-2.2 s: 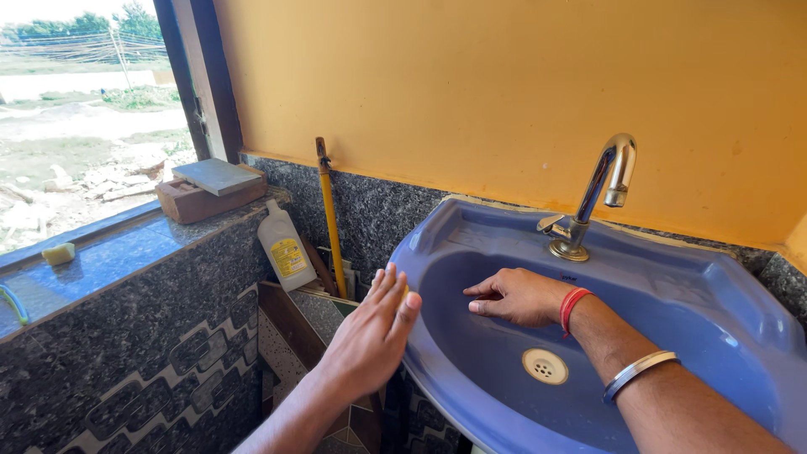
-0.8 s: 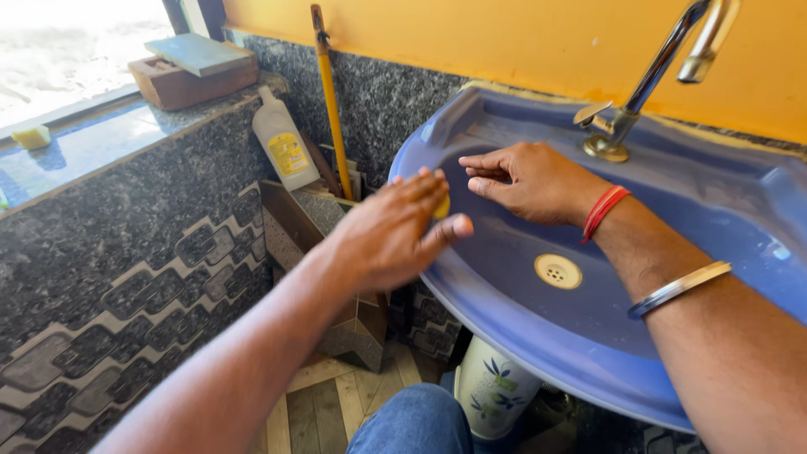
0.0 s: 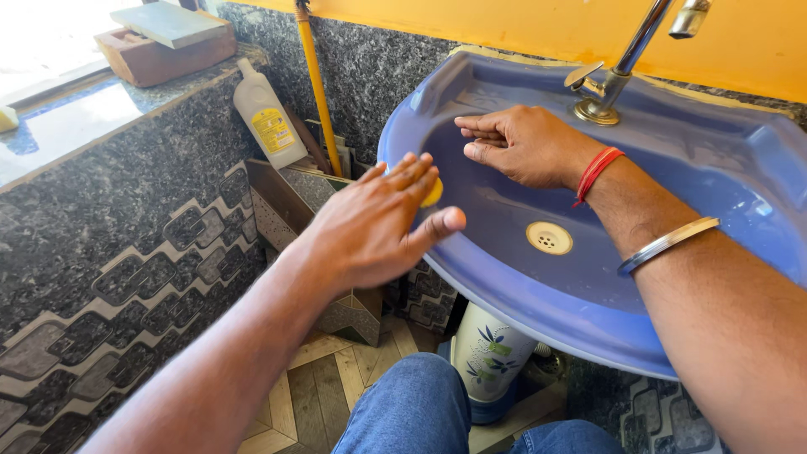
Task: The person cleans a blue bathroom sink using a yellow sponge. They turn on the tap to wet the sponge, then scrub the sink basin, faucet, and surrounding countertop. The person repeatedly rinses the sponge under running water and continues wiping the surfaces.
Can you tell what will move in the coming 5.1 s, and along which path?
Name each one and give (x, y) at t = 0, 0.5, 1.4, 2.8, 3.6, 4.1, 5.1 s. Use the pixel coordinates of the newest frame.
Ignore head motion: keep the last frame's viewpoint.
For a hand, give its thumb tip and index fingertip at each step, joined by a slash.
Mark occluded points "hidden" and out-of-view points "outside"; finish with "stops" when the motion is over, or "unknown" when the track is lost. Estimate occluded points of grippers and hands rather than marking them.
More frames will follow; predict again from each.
round yellow sponge: (430, 190) (416, 148) (408, 135) (405, 152) (407, 148) (408, 172) (411, 158)
left hand: (456, 221)/(429, 165) (440, 160)/(410, 129) (436, 136)/(404, 118) (443, 169)/(400, 153) (443, 156)/(401, 158) (442, 193)/(399, 149) (440, 180)/(405, 137)
right hand: (469, 154)/(464, 122) (469, 155)/(463, 132) (465, 159)/(459, 136) (466, 163)/(458, 140) (470, 165)/(460, 144) (469, 162)/(463, 140) (474, 156)/(466, 135)

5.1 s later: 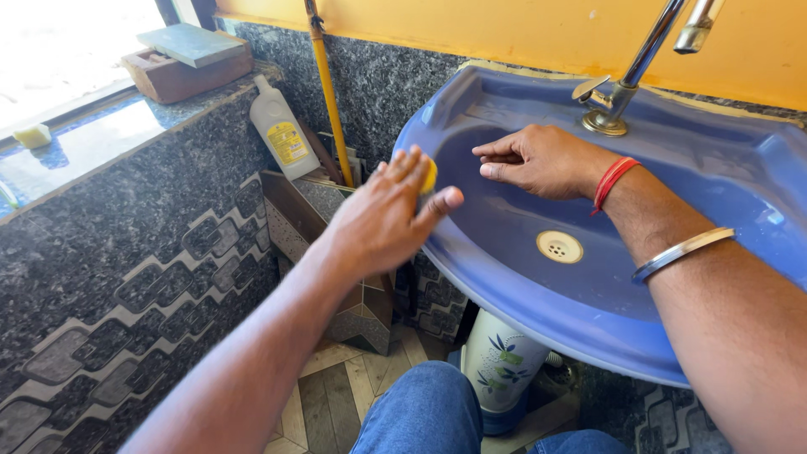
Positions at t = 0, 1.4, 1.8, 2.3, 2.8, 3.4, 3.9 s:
round yellow sponge: (427, 175) (451, 203) (451, 198) (441, 192) (433, 154) (433, 178) (428, 120)
left hand: (456, 197)/(420, 155) (491, 222)/(446, 183) (490, 213)/(443, 177) (487, 222)/(428, 175) (474, 164)/(419, 137) (488, 210)/(418, 162) (474, 124)/(417, 108)
right hand: (487, 173)/(479, 153) (483, 178)/(476, 157) (486, 182)/(478, 162) (486, 178)/(479, 158) (488, 174)/(478, 153) (484, 173)/(476, 152) (485, 158)/(474, 117)

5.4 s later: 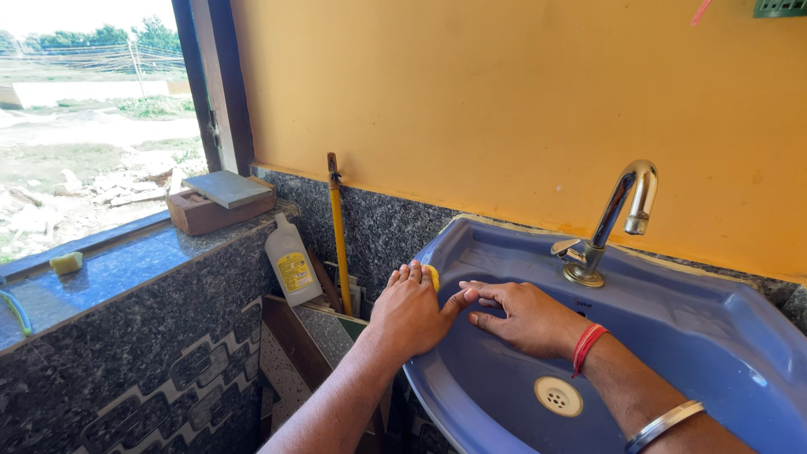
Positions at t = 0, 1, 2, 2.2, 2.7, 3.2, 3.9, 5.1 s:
round yellow sponge: (430, 277) (416, 284) hidden hidden (435, 236) (443, 228) hidden (425, 270)
left hand: (472, 293)/(420, 261) (434, 282)/(416, 289) (420, 243)/(422, 260) (430, 216)/(427, 247) (430, 204)/(426, 235) (442, 200)/(437, 228) (447, 216)/(439, 251) (446, 269)/(421, 269)
right hand: (469, 320)/(458, 286) (466, 320)/(456, 282) (466, 319)/(460, 283) (452, 314)/(445, 266) (469, 313)/(468, 270) (454, 313)/(448, 266) (482, 293)/(487, 247) (490, 286)/(497, 290)

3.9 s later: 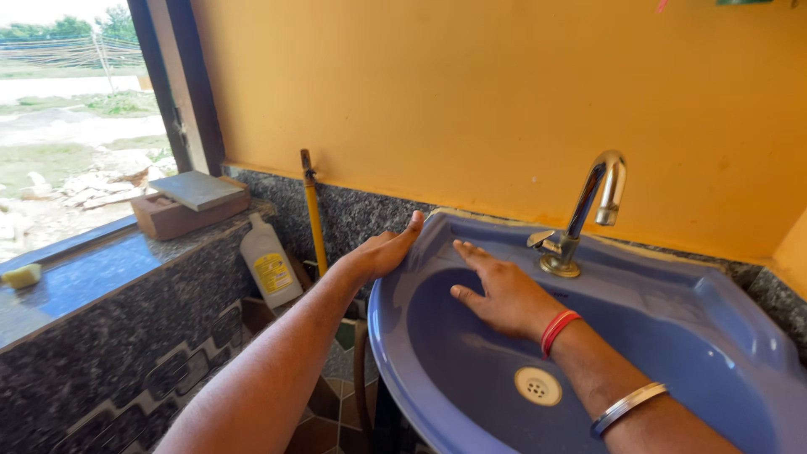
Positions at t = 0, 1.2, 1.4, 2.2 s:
round yellow sponge: hidden (399, 269) (392, 258) (377, 285)
left hand: (418, 213)/(414, 248) (419, 267)/(395, 268) (409, 248)/(400, 259) (363, 271)/(386, 292)
right hand: (456, 291)/(460, 243) (464, 283)/(472, 287) (464, 287)/(471, 288) (457, 289)/(458, 291)

